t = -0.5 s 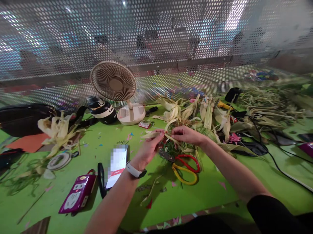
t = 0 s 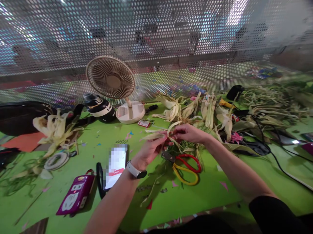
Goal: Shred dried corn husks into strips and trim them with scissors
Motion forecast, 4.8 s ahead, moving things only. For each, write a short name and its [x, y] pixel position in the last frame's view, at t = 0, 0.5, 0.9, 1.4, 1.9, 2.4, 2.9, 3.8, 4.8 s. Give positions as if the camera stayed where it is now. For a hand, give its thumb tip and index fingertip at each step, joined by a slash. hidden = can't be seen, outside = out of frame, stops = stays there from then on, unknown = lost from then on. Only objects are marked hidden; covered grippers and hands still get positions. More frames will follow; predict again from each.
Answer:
pale dried corn husk strip: [168, 132] [171, 136] [168, 132] [170, 131] [167, 128] [159, 130] [157, 128] [156, 127] [165, 130]
left hand: [168, 136]/[169, 133] [171, 140]/[171, 138] [169, 138]/[167, 133] [170, 136]/[171, 133] [168, 135]/[169, 133] [161, 130]/[159, 126] [152, 126]/[152, 123] [160, 130]/[160, 126] [166, 134]/[165, 131]
right hand: [172, 137]/[172, 140] [172, 137]/[171, 139] [172, 134]/[170, 137] [175, 133]/[166, 124] [173, 122]/[173, 126] [165, 134]/[167, 140] [177, 133]/[180, 137] [167, 140]/[164, 142] [168, 129]/[170, 133]

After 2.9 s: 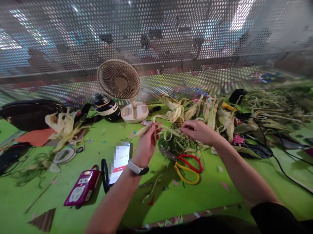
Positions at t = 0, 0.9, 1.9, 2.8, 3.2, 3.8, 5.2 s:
pale dried corn husk strip: [160, 127] [160, 126] [168, 129] [165, 134] [168, 139] [168, 136] [169, 133]
left hand: [156, 126]/[156, 123] [164, 129]/[163, 126] [169, 133]/[168, 130] [172, 136]/[170, 134] [175, 142]/[176, 138] [175, 136]/[173, 134] [172, 137]/[171, 137]
right hand: [179, 132]/[182, 137] [169, 139]/[167, 141] [171, 128]/[173, 133] [173, 136]/[170, 135] [173, 131]/[173, 132] [173, 130]/[172, 131] [174, 134]/[175, 134]

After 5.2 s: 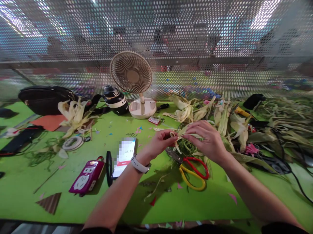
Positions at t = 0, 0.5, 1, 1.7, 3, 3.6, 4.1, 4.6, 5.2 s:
left hand: [181, 138]/[179, 138] [186, 142]/[186, 143] [182, 136]/[179, 138] [182, 137]/[175, 134] [180, 134]/[175, 139] [181, 134]/[178, 136] [177, 134]/[178, 139] [171, 128]/[170, 137] [169, 128]/[169, 135]
right hand: [185, 136]/[185, 135] [185, 128]/[186, 129] [184, 131]/[185, 131] [180, 139]/[181, 139] [186, 139]/[188, 142] [185, 139]/[188, 143] [181, 135]/[183, 138] [183, 133]/[180, 137] [179, 138]/[177, 140]

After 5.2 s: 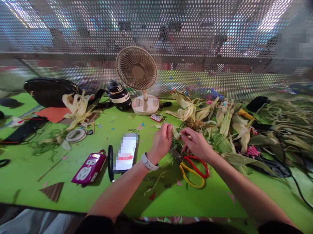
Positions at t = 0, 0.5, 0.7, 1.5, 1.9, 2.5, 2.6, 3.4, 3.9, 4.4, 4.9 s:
pale dried corn husk strip: [176, 133] [173, 129] [173, 127] [174, 127] stops
left hand: [171, 126]/[171, 132] [166, 122]/[167, 128] [166, 120]/[166, 127] unknown
right hand: [180, 136]/[179, 138] [180, 133]/[182, 136] [181, 131]/[183, 135] [182, 130]/[185, 138] [181, 131]/[184, 138] [184, 128]/[185, 134] [182, 128]/[184, 135] [182, 129]/[184, 135] [179, 137]/[178, 134] [178, 137]/[176, 137] [181, 133]/[179, 134]

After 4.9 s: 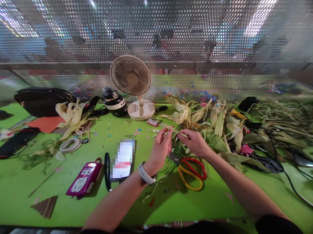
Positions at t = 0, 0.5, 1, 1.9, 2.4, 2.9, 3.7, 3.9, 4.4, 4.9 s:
pale dried corn husk strip: [172, 130] [172, 131] [173, 136] [173, 131] [173, 132] [179, 130] [172, 133] [172, 132] [177, 137] [177, 132]
left hand: [173, 131]/[174, 132] [176, 134]/[177, 137] [180, 138]/[179, 139] [174, 130]/[174, 137] [180, 137]/[178, 141] [180, 136]/[180, 139] [178, 135]/[177, 139] [178, 135]/[178, 141] [184, 145]/[184, 146] [177, 133]/[174, 136]
right hand: [177, 136]/[175, 138] [179, 136]/[180, 139] [181, 132]/[181, 137] [181, 131]/[178, 133] [180, 133]/[179, 137] [183, 131]/[182, 126] [181, 137]/[181, 141] [181, 137]/[181, 140] [179, 133]/[181, 140] [178, 135]/[181, 141]

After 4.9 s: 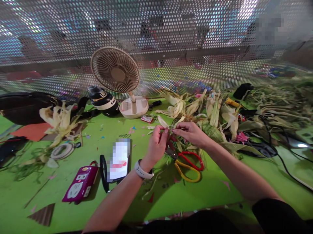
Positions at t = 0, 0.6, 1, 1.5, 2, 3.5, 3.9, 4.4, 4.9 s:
pale dried corn husk strip: [170, 127] [170, 129] [167, 129] [169, 127] [169, 128] [165, 124] [167, 124] [164, 122] [165, 125]
left hand: [170, 129]/[168, 132] [170, 131]/[167, 134] [165, 126]/[164, 130] [172, 131]/[169, 130] [172, 132]/[170, 131] [167, 128]/[167, 123] [161, 128]/[162, 119] [151, 123]/[162, 121] [164, 126]/[163, 124]
right hand: [172, 131]/[176, 136] [173, 136]/[173, 137] [171, 137]/[171, 136] [174, 131]/[174, 131] [175, 129]/[175, 131] [169, 137]/[167, 140] [174, 130]/[171, 131] [177, 127]/[173, 127] [172, 133]/[169, 134]

